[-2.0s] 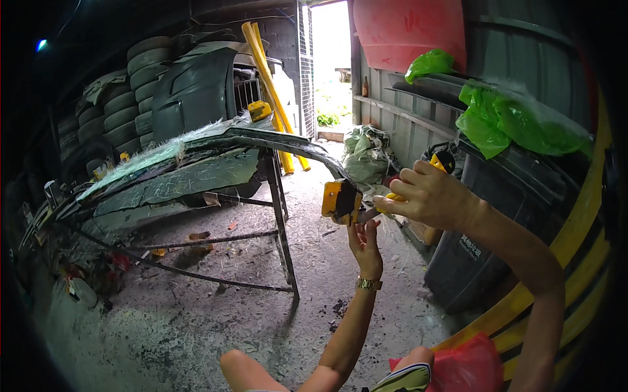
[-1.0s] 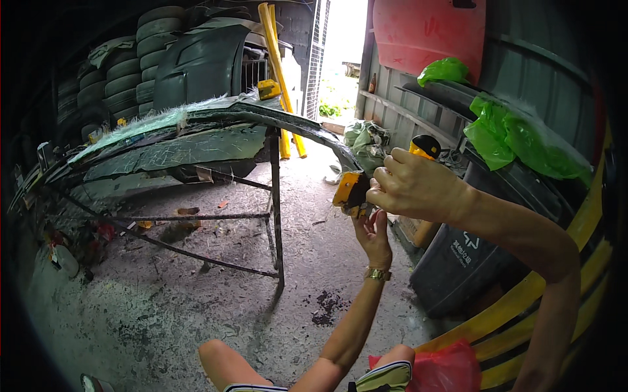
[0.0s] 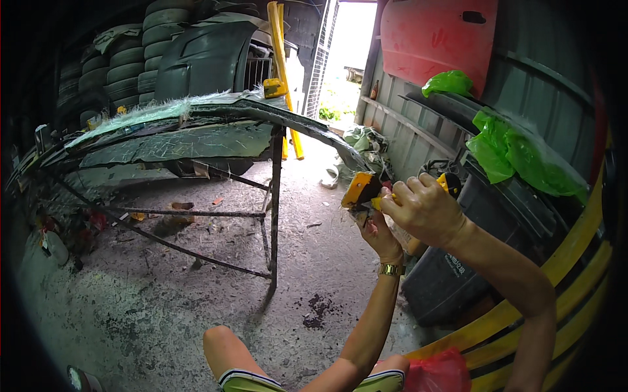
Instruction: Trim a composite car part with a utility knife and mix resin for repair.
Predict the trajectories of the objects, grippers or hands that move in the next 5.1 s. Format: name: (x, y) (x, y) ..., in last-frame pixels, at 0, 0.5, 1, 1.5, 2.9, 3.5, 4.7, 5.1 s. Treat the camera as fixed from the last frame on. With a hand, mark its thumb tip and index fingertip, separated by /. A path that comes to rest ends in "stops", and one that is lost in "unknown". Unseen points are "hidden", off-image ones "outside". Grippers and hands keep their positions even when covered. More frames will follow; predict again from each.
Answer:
yellow utility knife: (404, 196) (403, 204) (405, 189) (405, 215) (395, 213) (403, 200) (433, 246) (414, 250)
left hand: (377, 207)/(371, 201) (381, 219)/(374, 209) (383, 214)/(375, 204) (382, 221)/(373, 212) (377, 220)/(371, 211) (377, 219)/(374, 212) (373, 239)/(354, 224) (346, 221)/(344, 215)
right hand: (396, 201)/(399, 199) (397, 209)/(399, 205) (400, 196)/(399, 191) (395, 224)/(404, 214) (387, 220)/(395, 214) (392, 210)/(402, 197) (424, 252)/(437, 244) (406, 255)/(416, 247)

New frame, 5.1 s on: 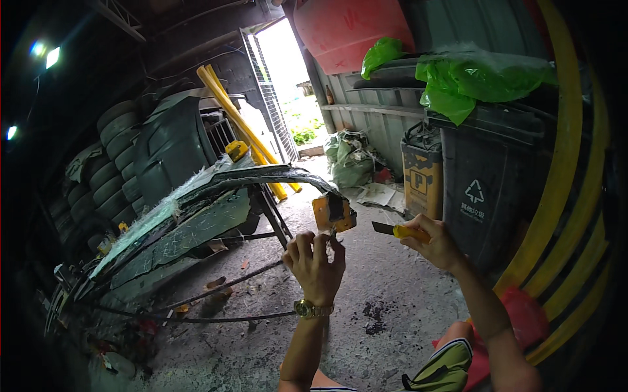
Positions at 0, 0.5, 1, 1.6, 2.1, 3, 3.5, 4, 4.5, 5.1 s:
yellow utility knife: (407, 232) (361, 199) (421, 228) (396, 324) (414, 211) (354, 217) (379, 226) (375, 211) (391, 209) (364, 239)
pale fiberglass offcut strip: (329, 230) (300, 228) hidden hidden hidden hidden hidden hidden hidden hidden
left hand: (333, 240)/(326, 238) (281, 249)/(279, 246) (302, 304)/(299, 301) (344, 332)/(339, 326) (299, 273)/(296, 258) (318, 221)/(318, 221) (314, 217)/(311, 217) (306, 217)/(304, 217) (311, 221)/(309, 222) (313, 223)/(311, 221)
right hand: (402, 241)/(408, 229) (359, 211)/(363, 195) (401, 235)/(403, 225) (383, 330)/(384, 331) (400, 208)/(405, 201) (357, 225)/(362, 209) (375, 230)/(382, 216) (369, 219)/(370, 211) (383, 213)/(386, 202) (363, 245)/(366, 233)

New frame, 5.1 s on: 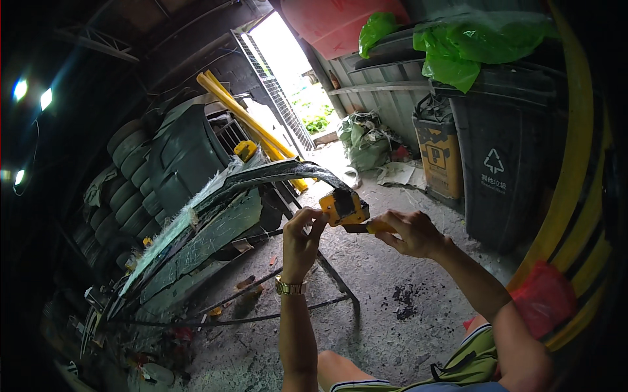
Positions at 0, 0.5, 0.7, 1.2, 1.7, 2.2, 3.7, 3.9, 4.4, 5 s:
yellow utility knife: (379, 227) (373, 211) (397, 236) (382, 198) (369, 196) (384, 234) (368, 199) (374, 220) (367, 200) (372, 207)
left hand: (324, 217)/(322, 216) (324, 216)/(322, 214) (323, 216)/(319, 214) (336, 210)/(325, 213) (318, 204)/(318, 204) stops
right hand: (379, 234)/(381, 221) (374, 219)/(378, 211) (392, 238)/(395, 230) (379, 203)/(384, 193) (369, 202)/(376, 192) (384, 232)/(388, 223) (370, 205)/(377, 196) (372, 222)/(378, 214) (367, 206)/(374, 196) (376, 206)/(379, 201)

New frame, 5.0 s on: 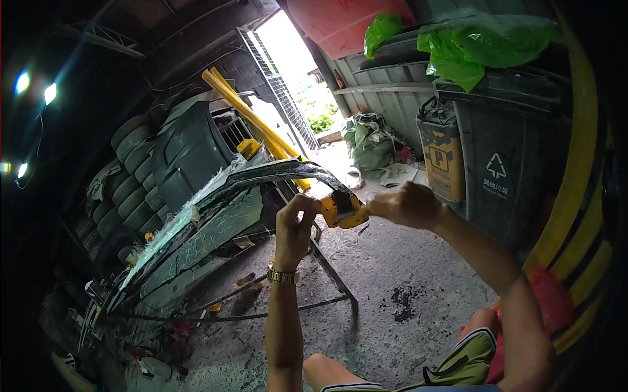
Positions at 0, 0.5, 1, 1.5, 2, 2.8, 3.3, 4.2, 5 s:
yellow utility knife: (371, 209) (377, 203) (369, 193) (388, 164) (390, 212) (384, 232) (379, 220) (397, 225) (411, 170)
left hand: (318, 205)/(318, 206) (316, 204)/(319, 207) (330, 222)/(330, 219) (328, 226)/(327, 224) (331, 224)/(330, 221) (320, 206)/(318, 208) (319, 212)/(318, 210) (317, 208)/(319, 208) (317, 216)/(315, 215)
right hand: (375, 208)/(379, 203) (380, 210)/(380, 201) (369, 202)/(371, 195) (384, 169)/(383, 160) (392, 211)/(388, 202) (381, 234)/(387, 227) (377, 227)/(385, 220) (394, 226)/(404, 217) (403, 173)/(406, 166)

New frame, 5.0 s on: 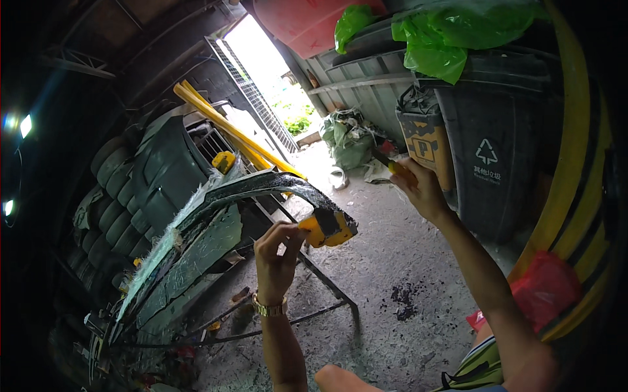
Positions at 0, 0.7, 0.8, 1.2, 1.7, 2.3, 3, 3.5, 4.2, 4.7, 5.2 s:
yellow utility knife: (400, 171) (475, 313) (472, 344) (447, 319) (347, 289) (360, 287) (366, 255) (357, 230) (363, 243) (335, 237) (325, 202)
left hand: (302, 234)/(300, 233) (287, 282)/(295, 279) (279, 336)/(286, 344) outside (299, 271)/(299, 257) (288, 257)/(290, 254) (278, 289)/(274, 278) (299, 294)/(299, 277) outside outside outside
right hand: (392, 175)/(394, 166) (470, 318)/(469, 318) (469, 348)/(470, 346) (447, 322)/(448, 323) (342, 286)/(345, 288) (358, 290)/(354, 291) (370, 254)/(367, 261) (355, 227)/(359, 234) (362, 239)/(363, 247) (336, 236)/(335, 244) (319, 198)/(321, 205)

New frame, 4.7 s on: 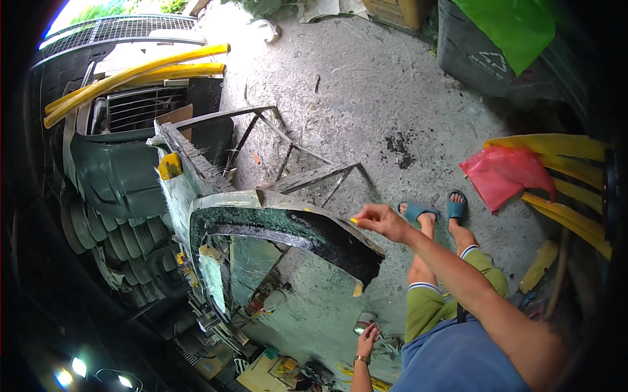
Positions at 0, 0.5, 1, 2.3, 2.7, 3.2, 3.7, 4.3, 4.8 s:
yellow utility knife: (357, 220) (332, 193) (320, 194) (278, 65) (267, 46) (214, 171) (195, 184) (197, 201) (173, 208)
left hand: (375, 329)/(375, 324) (367, 310)/(368, 305) (387, 309)/(388, 304) (474, 300)/(478, 294) (412, 321)/(413, 317) (373, 328)/(376, 325) (354, 350)/(360, 344) (318, 337)/(320, 335) (305, 342)/(310, 340)
right hand: (360, 225)/(359, 224) (326, 197)/(327, 192) (314, 198)/(314, 192) (260, 61)/(254, 64) (271, 53)/(266, 47) (218, 181)/(213, 163) (199, 186)/(196, 180) (203, 206)/(196, 197) (172, 209)/(162, 203)

